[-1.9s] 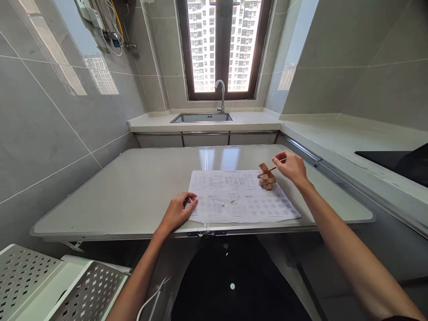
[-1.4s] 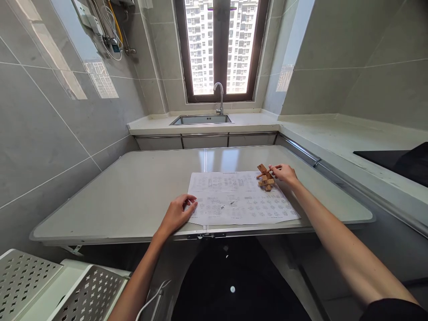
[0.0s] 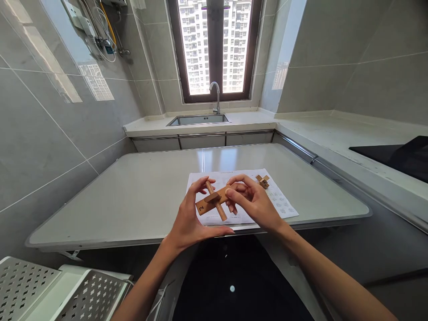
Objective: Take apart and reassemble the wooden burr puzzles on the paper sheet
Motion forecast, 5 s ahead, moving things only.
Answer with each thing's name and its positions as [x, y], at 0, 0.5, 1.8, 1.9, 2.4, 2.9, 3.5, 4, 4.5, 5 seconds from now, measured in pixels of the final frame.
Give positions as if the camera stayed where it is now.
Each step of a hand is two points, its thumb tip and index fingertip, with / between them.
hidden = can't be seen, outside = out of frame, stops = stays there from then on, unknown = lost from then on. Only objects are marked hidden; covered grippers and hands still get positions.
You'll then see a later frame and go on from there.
flat wooden piece with side notch: hidden hidden hidden hidden hidden hidden [214, 194] [223, 200] [233, 198] [237, 201]
left hand: [232, 231]/[210, 178] [230, 224]/[216, 183] [224, 229]/[215, 185] [223, 233]/[215, 186] [222, 227]/[220, 188] [224, 232]/[217, 189] [217, 193]/[213, 187] [213, 195]/[212, 192] [207, 194]/[206, 191] [219, 205]/[213, 190]
right hand: [227, 191]/[228, 188] [228, 196]/[225, 199] [228, 203]/[227, 207] [229, 203]/[229, 204] [230, 208]/[229, 204] [231, 205]/[231, 200] [218, 207]/[221, 184] [220, 213]/[218, 182] [227, 209]/[231, 184] [234, 209]/[234, 190]

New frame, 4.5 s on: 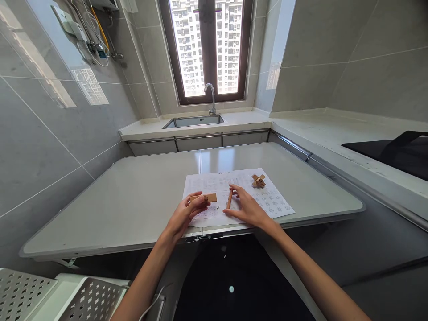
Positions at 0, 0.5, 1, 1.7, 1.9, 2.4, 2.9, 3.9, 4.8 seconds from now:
flat reddish wooden cross puzzle: [206, 199] [209, 202] [220, 208] [219, 202] [219, 204] [219, 199] [225, 197] hidden hidden
flat wooden piece with side notch: [229, 199] [233, 202] [233, 202] [233, 204] [233, 204] [233, 204] [233, 204] [238, 206] hidden
flat wooden piece with long slot: [208, 198] [210, 200] [219, 203] [222, 190] [221, 192] [237, 187] [244, 205] [245, 204] hidden
left hand: [203, 196]/[203, 193] [215, 206]/[210, 191] [225, 221]/[218, 194] [220, 197]/[217, 200] [222, 196]/[220, 204] [222, 200]/[219, 206] [224, 196]/[219, 200] [245, 212]/[244, 200] [214, 188]/[213, 180]
right hand: [225, 210]/[228, 185] [231, 210]/[231, 191] [227, 204]/[224, 204] [230, 194]/[229, 194] [228, 195]/[227, 195] [247, 184]/[246, 187] [247, 191]/[244, 195] [248, 192]/[246, 193] [248, 193]/[247, 194]

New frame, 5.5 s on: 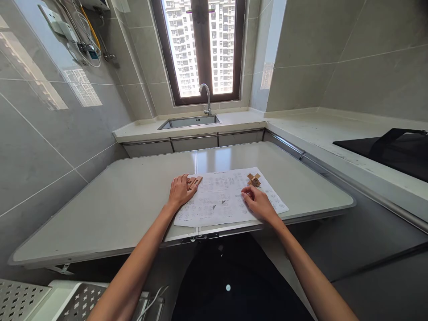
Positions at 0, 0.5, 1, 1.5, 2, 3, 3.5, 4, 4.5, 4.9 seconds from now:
flat reddish wooden cross puzzle: [190, 183] [181, 186] stops
small chunky wooden burr puzzle: [253, 180] [253, 180] [253, 181] [252, 183] [244, 187] [206, 209] [206, 212] stops
left hand: [196, 185]/[190, 176] [208, 194]/[212, 189] [213, 208]/[214, 211] [207, 208]/[206, 212] [206, 208]/[206, 211] [215, 220]/[208, 200] [214, 223]/[207, 202] [214, 222]/[207, 205] [213, 218]/[206, 207] [213, 218]/[206, 204]
right hand: [243, 193]/[242, 194] [244, 193]/[244, 191] [248, 189]/[256, 176] [246, 190]/[252, 179] [245, 185]/[247, 186] [212, 208]/[210, 205] [213, 211]/[208, 210] [210, 210]/[209, 211] [211, 217]/[210, 209] [210, 216]/[212, 208]

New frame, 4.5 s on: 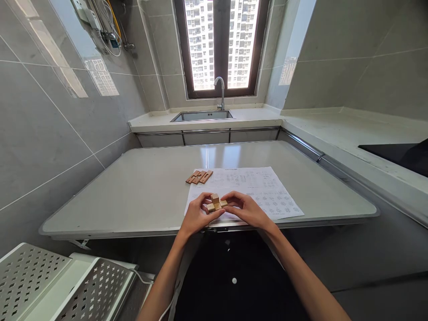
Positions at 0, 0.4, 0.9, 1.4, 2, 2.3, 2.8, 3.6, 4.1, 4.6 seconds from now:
small chunky wooden burr puzzle: [216, 204] [216, 204] [213, 201] [214, 201] [213, 199] [213, 199] [212, 198] [214, 199] [215, 200] [210, 197]
notched pale wooden block: hidden hidden hidden hidden hidden hidden hidden hidden [228, 199] [233, 191]
left hand: [224, 210]/[217, 199] [224, 210]/[217, 196] [223, 208]/[214, 191] [224, 210]/[215, 190] [222, 210]/[214, 188] [222, 209]/[215, 188] [221, 208]/[214, 188] [222, 208]/[217, 189] [223, 210]/[217, 190] [219, 205]/[209, 185]
right hand: [223, 209]/[221, 201] [222, 208]/[223, 200] [224, 206]/[218, 196] [223, 201]/[218, 197] [222, 201]/[221, 198] [219, 203]/[220, 193] [218, 197]/[219, 191] [216, 203]/[216, 193] [216, 206]/[217, 198] [227, 199]/[232, 187]

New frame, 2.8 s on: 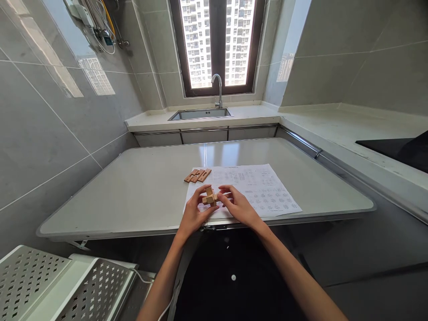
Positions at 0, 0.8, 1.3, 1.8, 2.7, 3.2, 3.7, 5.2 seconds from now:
notched pale wooden block: hidden hidden [226, 197] [231, 190] [232, 188] [233, 188] [233, 188] [214, 189]
notched pale wooden block: hidden hidden hidden [213, 196] [217, 198] [231, 194] [228, 196] [211, 190]
left hand: [219, 206]/[211, 187] [220, 207]/[214, 188] [221, 208]/[215, 188] [217, 203]/[207, 184] [220, 208]/[212, 187] [219, 207]/[212, 189] [222, 209]/[214, 193] [218, 192]/[210, 181]
right hand: [216, 196]/[217, 190] [214, 202]/[214, 191] [213, 204]/[215, 196] [225, 198]/[230, 185] [219, 202]/[219, 197] [239, 190]/[241, 190] [240, 193]/[242, 194] [236, 197]/[234, 197]

